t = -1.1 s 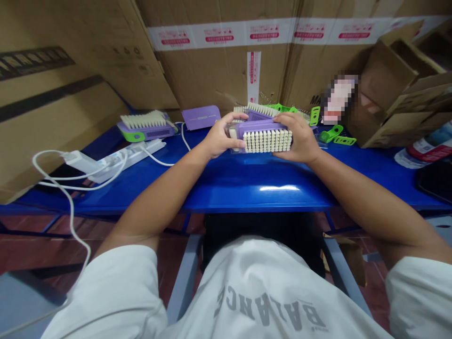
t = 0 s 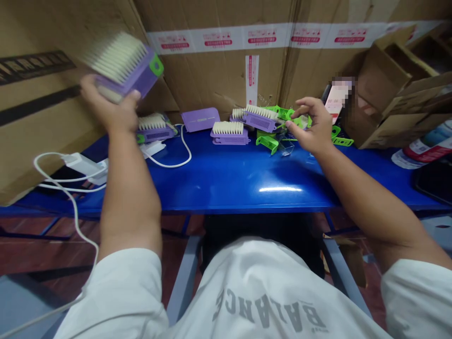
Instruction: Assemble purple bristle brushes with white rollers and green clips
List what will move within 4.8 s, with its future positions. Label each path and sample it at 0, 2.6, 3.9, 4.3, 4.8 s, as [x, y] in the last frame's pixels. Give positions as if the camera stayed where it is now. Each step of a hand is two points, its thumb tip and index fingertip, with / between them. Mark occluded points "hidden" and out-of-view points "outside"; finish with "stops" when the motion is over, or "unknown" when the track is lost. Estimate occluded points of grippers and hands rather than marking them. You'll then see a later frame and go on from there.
purple bristle brush with green end: [126, 70] [160, 108] stops
purple brush housing with logo: [201, 119] [208, 118] [202, 116] [194, 101] [189, 96]
left hand: [136, 105]/[99, 74] [202, 131]/[193, 109] [199, 132]/[187, 111] [198, 123]/[184, 106] [194, 117]/[170, 92]
right hand: [284, 124]/[293, 106] outside [284, 126]/[279, 126] [275, 139]/[276, 138] [270, 152]/[264, 144]

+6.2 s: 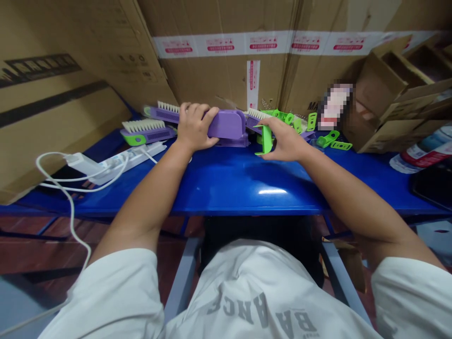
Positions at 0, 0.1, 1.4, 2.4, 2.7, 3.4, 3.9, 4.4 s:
purple brush housing with logo: [223, 124] [223, 126] [244, 133] [239, 136] [242, 141] [242, 138] [243, 133] [247, 139]
green plastic clip: [266, 139] [268, 136] [267, 134] [266, 137] [270, 138] [270, 136] [269, 132] [276, 131]
left hand: [216, 138]/[218, 110] [217, 139]/[220, 111] [232, 148]/[239, 117] [228, 150]/[238, 121] [229, 152]/[242, 126] [231, 152]/[238, 126] [231, 149]/[238, 121] [234, 152]/[242, 126]

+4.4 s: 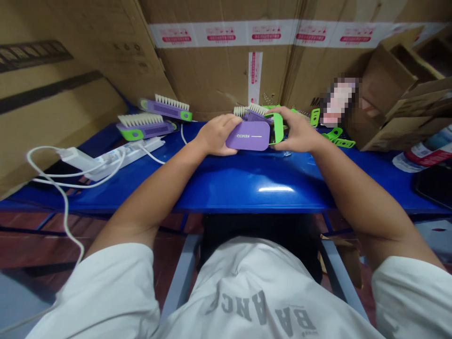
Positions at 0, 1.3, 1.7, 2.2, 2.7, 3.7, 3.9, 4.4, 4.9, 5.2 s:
green plastic clip: [278, 128] [276, 131] [277, 133] [272, 140] [273, 137] stops
right hand: [264, 153]/[259, 117] [262, 156]/[259, 120] [263, 157]/[259, 121] [261, 164]/[254, 131] [261, 160]/[256, 128] stops

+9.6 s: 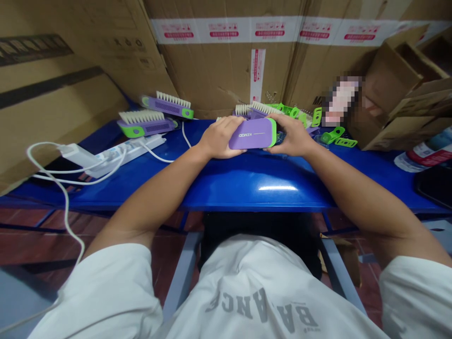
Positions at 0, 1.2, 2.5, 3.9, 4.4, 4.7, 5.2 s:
purple brush housing with logo: [249, 134] [250, 132] [250, 135] [251, 136] [251, 133] [252, 130] [250, 121]
left hand: [242, 151]/[245, 120] [242, 150]/[245, 119] [243, 153]/[246, 122] [243, 153]/[247, 123] [244, 150]/[247, 120] [244, 147]/[246, 115] [245, 143]/[242, 105]
right hand: [261, 155]/[258, 120] [264, 156]/[259, 117] [264, 156]/[258, 123] [263, 156]/[257, 124] [263, 154]/[257, 119] [268, 150]/[264, 112] [273, 138]/[271, 110]

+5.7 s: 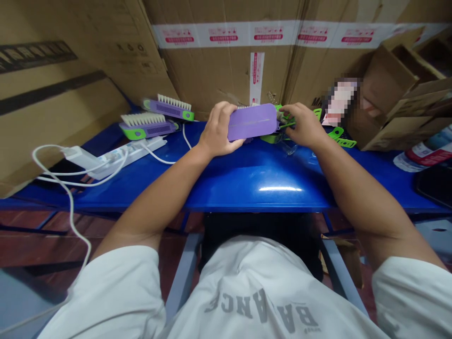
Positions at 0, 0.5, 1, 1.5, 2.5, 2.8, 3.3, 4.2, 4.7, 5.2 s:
purple brush housing with logo: [251, 121] [242, 120] [240, 127] [241, 135] [232, 127] [228, 124] [226, 120] [229, 121] [233, 123] [238, 127]
green clip with metal spring: [284, 118] [285, 118] [292, 114] [294, 107] [291, 112] [290, 114] [286, 116] [277, 116] [274, 118] [271, 121]
left hand: [242, 142]/[240, 104] [247, 141]/[236, 96] [250, 146]/[247, 109] [245, 149]/[251, 110] [237, 141]/[236, 112] [235, 138]/[233, 110] [233, 134]/[229, 102] [238, 141]/[233, 102] [239, 138]/[240, 107] [242, 142]/[246, 110]
right hand: [278, 130]/[274, 112] [276, 126]/[271, 113] [279, 121]/[283, 118] [280, 118]/[281, 96] [280, 116]/[275, 100] [278, 119]/[274, 102] [273, 124]/[271, 105] [268, 127]/[269, 108] [264, 130]/[266, 109] [263, 133]/[263, 113]

